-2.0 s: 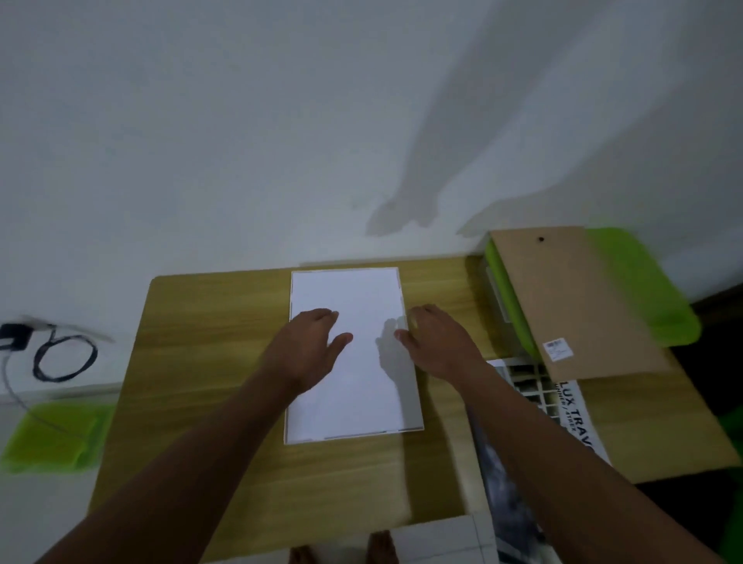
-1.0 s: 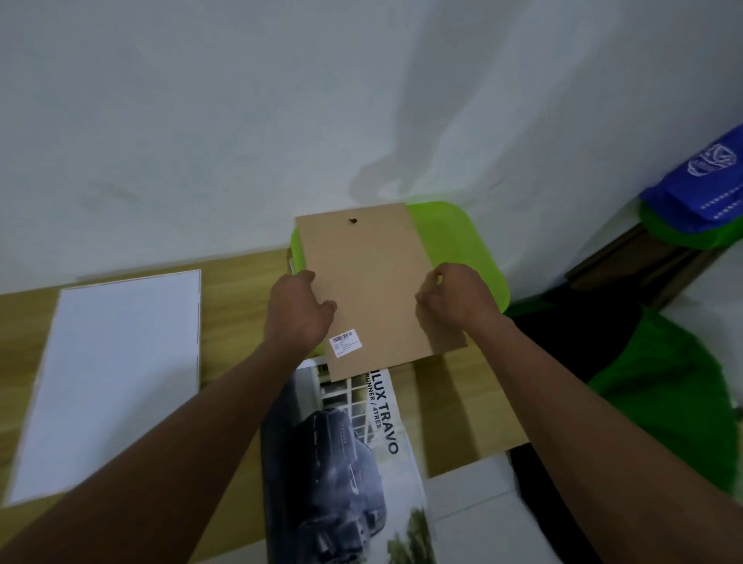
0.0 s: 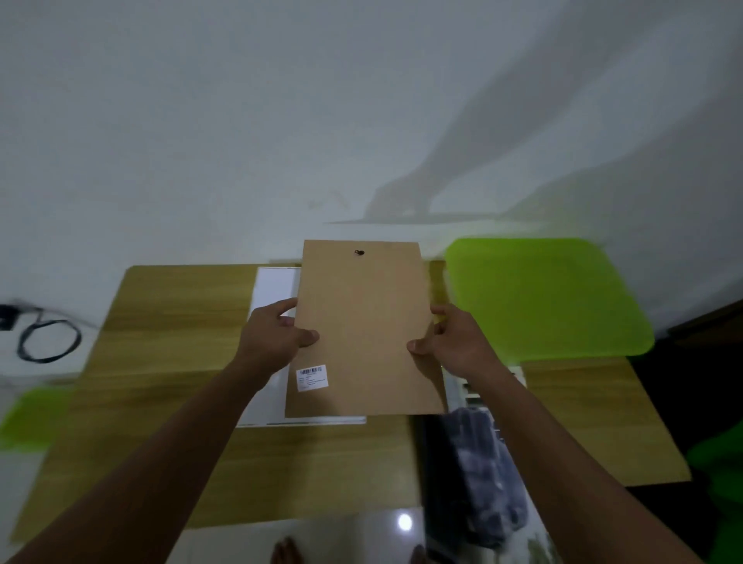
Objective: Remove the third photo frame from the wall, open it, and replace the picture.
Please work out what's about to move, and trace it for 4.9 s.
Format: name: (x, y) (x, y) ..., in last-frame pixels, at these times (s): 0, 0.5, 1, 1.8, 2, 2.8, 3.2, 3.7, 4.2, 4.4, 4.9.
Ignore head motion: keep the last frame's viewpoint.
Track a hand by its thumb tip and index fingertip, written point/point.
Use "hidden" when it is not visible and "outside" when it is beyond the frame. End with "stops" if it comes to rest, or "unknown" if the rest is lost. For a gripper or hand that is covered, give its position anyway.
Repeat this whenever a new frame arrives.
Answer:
brown backing board: (363, 324) (300, 341) (301, 338) (304, 337) (303, 338) (304, 343) (304, 350) stops
white A4 document frame: (276, 378) (276, 378) (276, 378) (276, 378) (278, 331) (284, 322) (284, 323) (284, 325) (287, 325) (282, 330) (280, 346)
left hand: (317, 338)/(301, 300) (261, 358)/(244, 321) (267, 357)/(256, 327) (284, 371)/(268, 331) (284, 370)/(269, 332) (299, 347)/(296, 289) (300, 350)/(295, 279) (303, 350)/(294, 281) (307, 345)/(286, 289) (290, 347)/(276, 299) (278, 365)/(257, 347)
right hand: (407, 348)/(430, 312) (342, 362)/(365, 329) (344, 359)/(361, 332) (335, 367)/(347, 336) (324, 365)/(345, 334) (319, 345)/(332, 296) (324, 325)/(343, 272) (331, 328)/(333, 287) (324, 341)/(340, 291) (327, 342)/(357, 297) (335, 365)/(357, 325)

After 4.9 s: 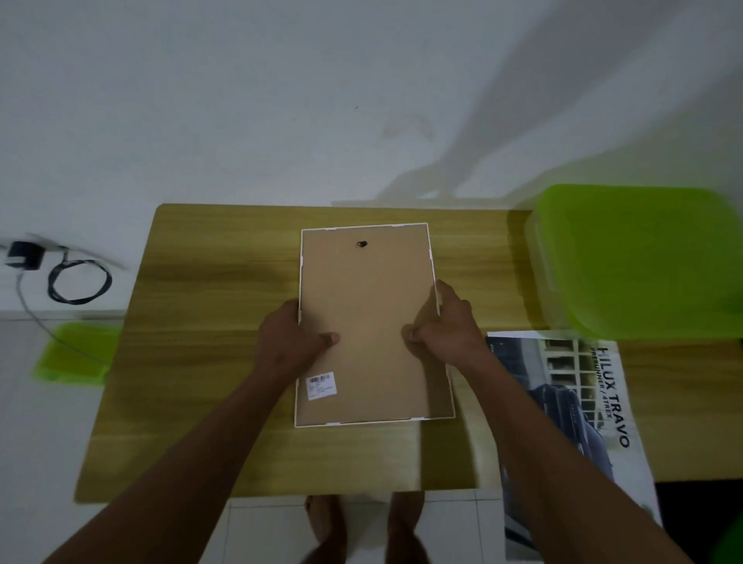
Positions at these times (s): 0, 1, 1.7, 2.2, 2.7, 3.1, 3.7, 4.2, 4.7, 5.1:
white A4 document frame: (369, 323) (429, 300) outside hidden hidden hidden hidden hidden hidden hidden
left hand: (341, 330)/(312, 307) (515, 420)/(475, 287) unknown
right hand: (405, 334)/(426, 286) (503, 223)/(516, 194) unknown

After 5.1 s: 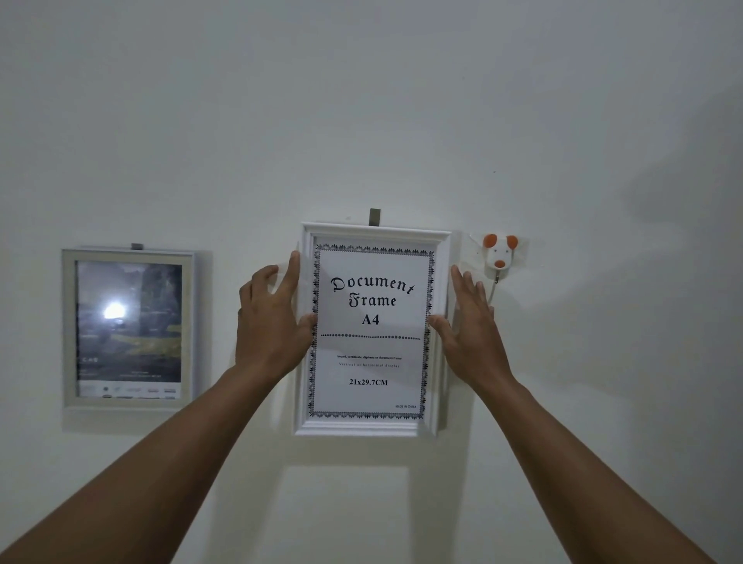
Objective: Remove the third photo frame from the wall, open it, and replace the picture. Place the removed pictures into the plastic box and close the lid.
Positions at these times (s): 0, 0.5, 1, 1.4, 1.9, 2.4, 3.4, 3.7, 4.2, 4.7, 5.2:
left hand: (313, 312)/(290, 250) (313, 305)/(283, 252) (313, 309)/(285, 256) (313, 317)/(282, 266) (304, 318)/(289, 272) (302, 316)/(286, 272) (307, 317)/(283, 273) (306, 319)/(273, 278) (326, 540)/(310, 502) outside outside
right hand: (433, 311)/(458, 264) (431, 309)/(459, 267) (432, 309)/(461, 268) (436, 320)/(466, 279) (430, 321)/(453, 277) (428, 320)/(451, 274) (431, 314)/(454, 277) (430, 324)/(461, 288) (433, 547)/(453, 499) outside outside

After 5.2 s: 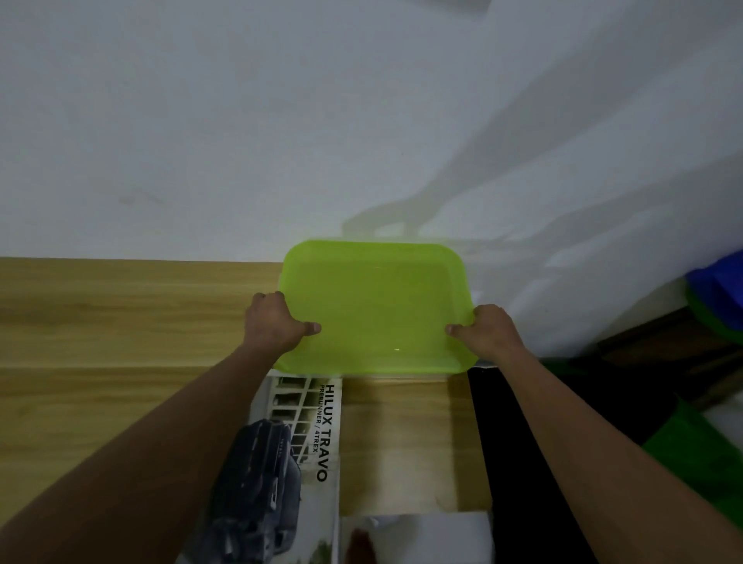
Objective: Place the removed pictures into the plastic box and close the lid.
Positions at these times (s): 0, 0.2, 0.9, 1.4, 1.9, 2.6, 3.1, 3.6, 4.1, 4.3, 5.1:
green plastic box lid: (374, 307) (374, 307) (374, 307) (373, 306) (372, 305) (372, 299) (372, 295) (373, 296) (315, 298) (229, 306) (63, 323)
left hand: (324, 326)/(286, 315) (326, 328)/(293, 312) (322, 328)/(287, 310) (324, 329)/(283, 304) (313, 313)/(278, 288) (310, 309)/(278, 280) (307, 306)/(285, 269) (309, 297)/(283, 259) (235, 303)/(207, 253) (144, 315)/(117, 269) outside
right hand: (445, 328)/(469, 334) (446, 329)/(469, 333) (439, 322)/(457, 316) (439, 325)/(457, 317) (438, 326)/(456, 318) (440, 313)/(462, 296) (446, 304)/(463, 279) (451, 298)/(473, 265) (410, 294)/(429, 256) (333, 306)/(355, 266) (145, 333)/(181, 293)

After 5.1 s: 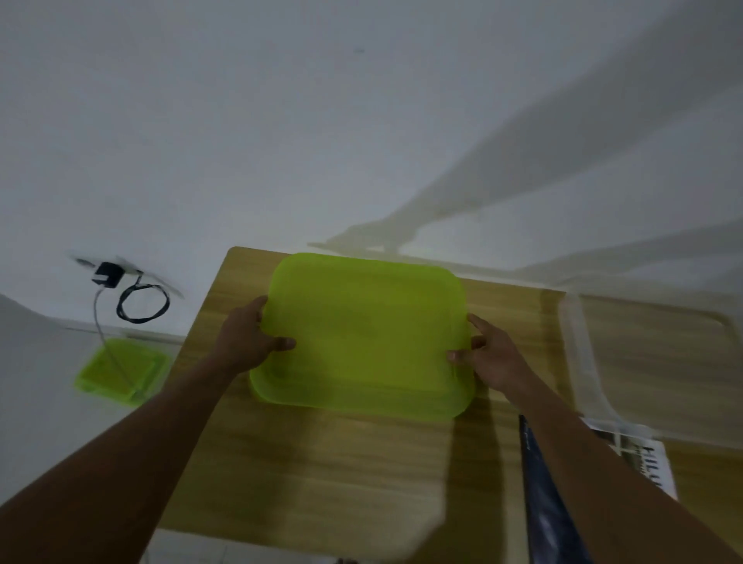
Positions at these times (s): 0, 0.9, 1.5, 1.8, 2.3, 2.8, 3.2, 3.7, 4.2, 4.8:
Hilux car picture: (580, 506) (580, 506) (597, 548) (595, 547) (600, 550) (607, 561) outside outside outside outside
left hand: (298, 348)/(272, 302) (453, 402)/(423, 383) (569, 562)/(560, 558) outside/(541, 526) (566, 557)/(544, 519) (561, 556)/(551, 535) outside/(550, 526) outside/(558, 509) outside/(656, 485) (694, 446)/(660, 375)
right hand: (451, 358)/(467, 315) (581, 432)/(590, 410) outside outside/(695, 548) outside/(699, 539) outside/(691, 515) outside/(708, 529) outside outside outside

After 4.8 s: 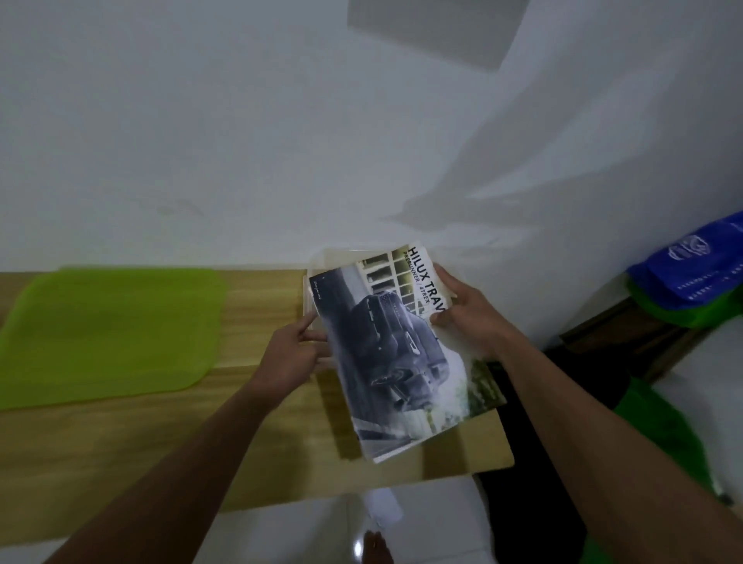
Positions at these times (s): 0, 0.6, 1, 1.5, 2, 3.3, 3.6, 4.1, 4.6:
green plastic box lid: (113, 333) (113, 333) (113, 333) (113, 333) (113, 333) (132, 314) (233, 309) (377, 306) (393, 305)
Hilux car picture: (397, 347) (396, 315) (389, 315) stops
left hand: (326, 354)/(316, 310) (351, 365)/(313, 291) (354, 355)/(308, 293) (357, 351)/(308, 292) (218, 320)/(190, 293) (11, 322)/(8, 287) (128, 310)/(127, 268) (307, 314)/(283, 288) (329, 313)/(303, 293)
right hand: (433, 321)/(433, 263) (393, 278)/(350, 263) (388, 287)/(360, 263) (382, 313)/(376, 286) (288, 282)/(292, 262) (208, 331)/(244, 296) (312, 327)/(332, 298) (446, 314)/(458, 285) (453, 305)/(466, 287)

